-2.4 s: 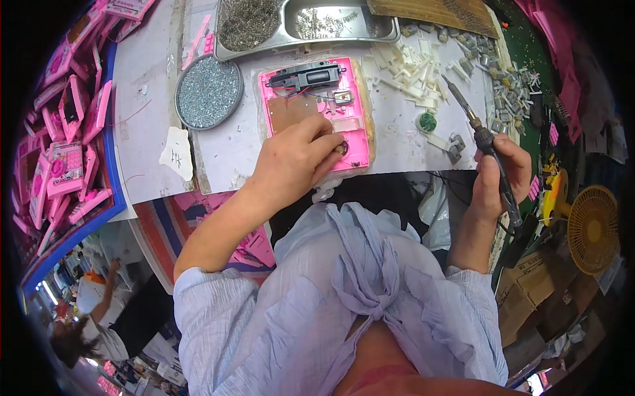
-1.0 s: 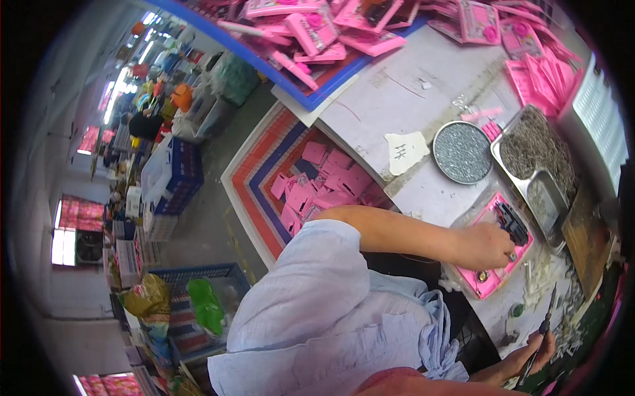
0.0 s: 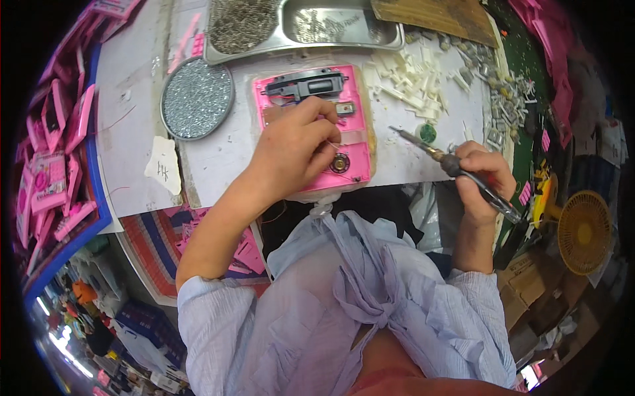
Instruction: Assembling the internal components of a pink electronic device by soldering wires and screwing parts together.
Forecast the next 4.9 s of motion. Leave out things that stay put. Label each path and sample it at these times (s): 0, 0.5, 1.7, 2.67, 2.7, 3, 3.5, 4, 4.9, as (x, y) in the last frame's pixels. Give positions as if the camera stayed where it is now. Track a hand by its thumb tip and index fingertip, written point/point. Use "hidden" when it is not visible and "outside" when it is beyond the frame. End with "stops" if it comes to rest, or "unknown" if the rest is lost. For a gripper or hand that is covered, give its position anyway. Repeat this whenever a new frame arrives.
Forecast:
black soldering iron: (457, 170) (419, 180) (424, 176) (421, 178) (420, 178) (417, 181) (418, 180) (429, 180) (560, 223)
left hand: (332, 148)/(331, 141) (325, 156)/(329, 145) (329, 156)/(329, 146) (328, 160)/(331, 151) (328, 160)/(331, 151) (324, 160)/(332, 151) (324, 160)/(332, 150) (327, 160)/(335, 146) (309, 152)/(316, 140)
right hand: (454, 180)/(463, 162) (405, 184)/(410, 170) (413, 179)/(419, 164) (408, 183)/(413, 167) (407, 184)/(412, 168) (402, 188)/(406, 170) (404, 184)/(407, 170) (417, 183)/(423, 167) (567, 208)/(568, 207)

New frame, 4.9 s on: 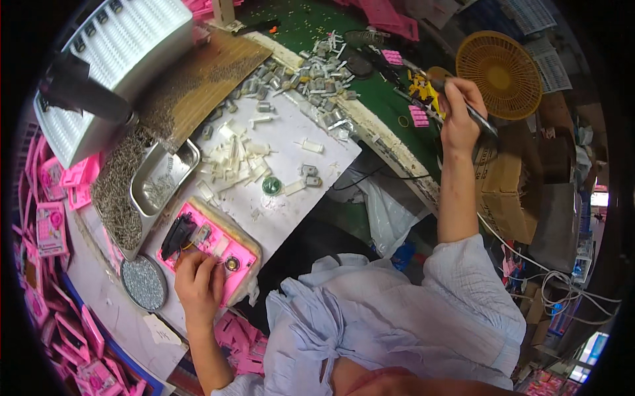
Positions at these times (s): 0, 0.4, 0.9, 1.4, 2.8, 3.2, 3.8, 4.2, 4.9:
black soldering iron: (457, 103) (390, 53) hidden hidden hidden hidden hidden hidden hidden
left hand: (217, 267)/(211, 259) (208, 282)/(199, 278) (217, 261)/(206, 256) (219, 267)/(212, 255) (198, 245)/(180, 228) (197, 251)/(173, 237) (195, 239)/(178, 230) (200, 239)/(183, 226) (170, 239)/(153, 227)
right hand: (447, 85)/(447, 82) (390, 47)/(381, 52) (238, 267)/(238, 253) (238, 263)/(238, 258) (216, 218)/(223, 213) (215, 232)/(212, 214) (258, 167)/(261, 156) outside outside

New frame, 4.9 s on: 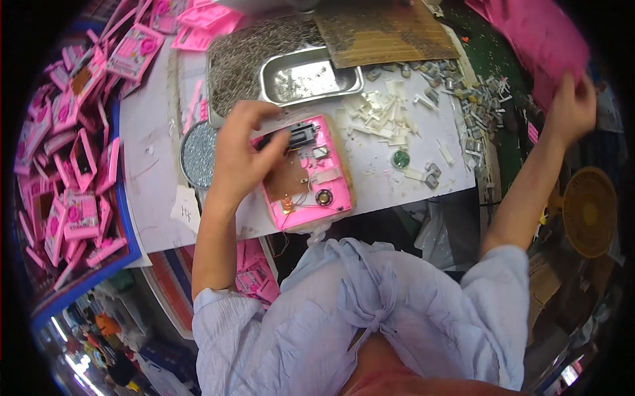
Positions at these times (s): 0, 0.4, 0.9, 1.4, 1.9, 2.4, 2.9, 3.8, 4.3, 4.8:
pink plastic back cover: (548, 48) (246, 122) (309, 166) (228, 151) (235, 166) (237, 167) (237, 169) (233, 173) stops
left hand: (287, 136)/(277, 113) (200, 147)/(214, 111) (288, 183)/(256, 141) (187, 166)/(174, 142) (200, 178)/(186, 157) (203, 179)/(191, 158) (203, 181)/(189, 161) (198, 187)/(186, 166) stops
right hand: (567, 68)/(573, 66) (319, 153)/(296, 104) (352, 178)/(352, 140) (337, 195)/(335, 178) (319, 194)/(322, 189) (318, 188)/(322, 180) (314, 197)/(319, 181) (327, 203)/(326, 195) (320, 199)/(318, 188) (321, 204)/(316, 193)

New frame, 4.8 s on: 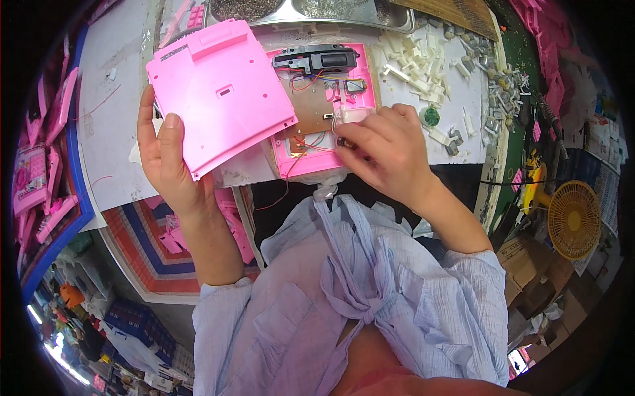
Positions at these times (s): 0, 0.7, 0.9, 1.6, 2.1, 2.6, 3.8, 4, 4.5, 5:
pink plastic back cover: (221, 96) (220, 100) (222, 100) (351, 97) (243, 149) (239, 128) (323, 106) stops
left hand: (171, 114)/(156, 87) (168, 119)/(151, 90) (170, 118)/(152, 89) (315, 118)/(294, 50) (195, 190)/(157, 155) (178, 171)/(152, 135) (278, 138)/(261, 99) (284, 143)/(268, 101) (214, 95)/(209, 88) (199, 78)/(188, 86)
right hand: (340, 149)/(340, 134) (347, 150)/(347, 135) (340, 150)/(338, 136) (400, 133)/(419, 88) (299, 205)/(288, 155) (347, 104)/(352, 77) (355, 143)/(347, 103) (362, 137)/(349, 101) (365, 135)/(359, 105) unknown

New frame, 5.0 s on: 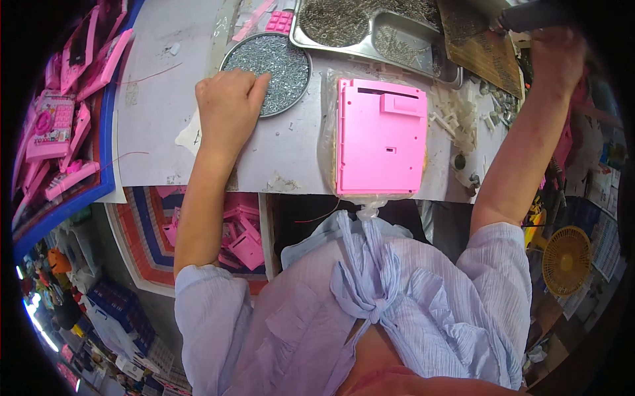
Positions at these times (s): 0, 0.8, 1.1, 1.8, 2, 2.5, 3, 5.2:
left hand: (264, 83)/(251, 87) (280, 108)/(275, 110) (335, 100)/(323, 103) (267, 88)/(254, 84) (261, 89)/(254, 87) (383, 131)/(385, 126) (393, 139)/(405, 130) (251, 72)/(243, 79)

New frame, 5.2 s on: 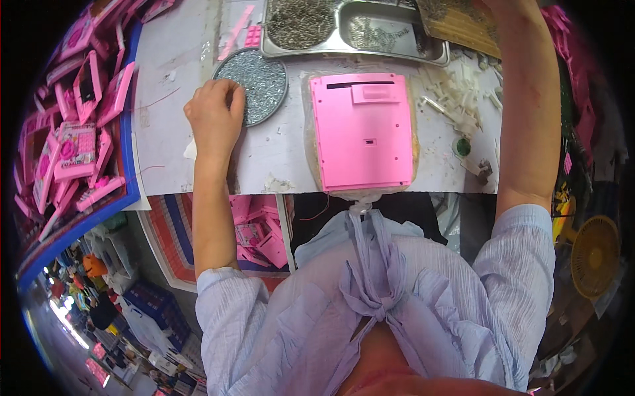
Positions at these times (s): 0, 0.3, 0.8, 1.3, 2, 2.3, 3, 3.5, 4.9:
gray electric screwdriver: hidden (482, 25) (539, 137) (532, 123) (516, 223) (491, 248) (511, 163) (490, 42) (374, 3)
left hand: (242, 85)/(237, 92) (321, 129)/(312, 131) (355, 154)/(356, 142) (260, 83)/(252, 80) (333, 140)/(332, 128) (368, 156)/(365, 151) (370, 161)/(365, 155) (371, 164)/(365, 157) (349, 157)/(340, 157)

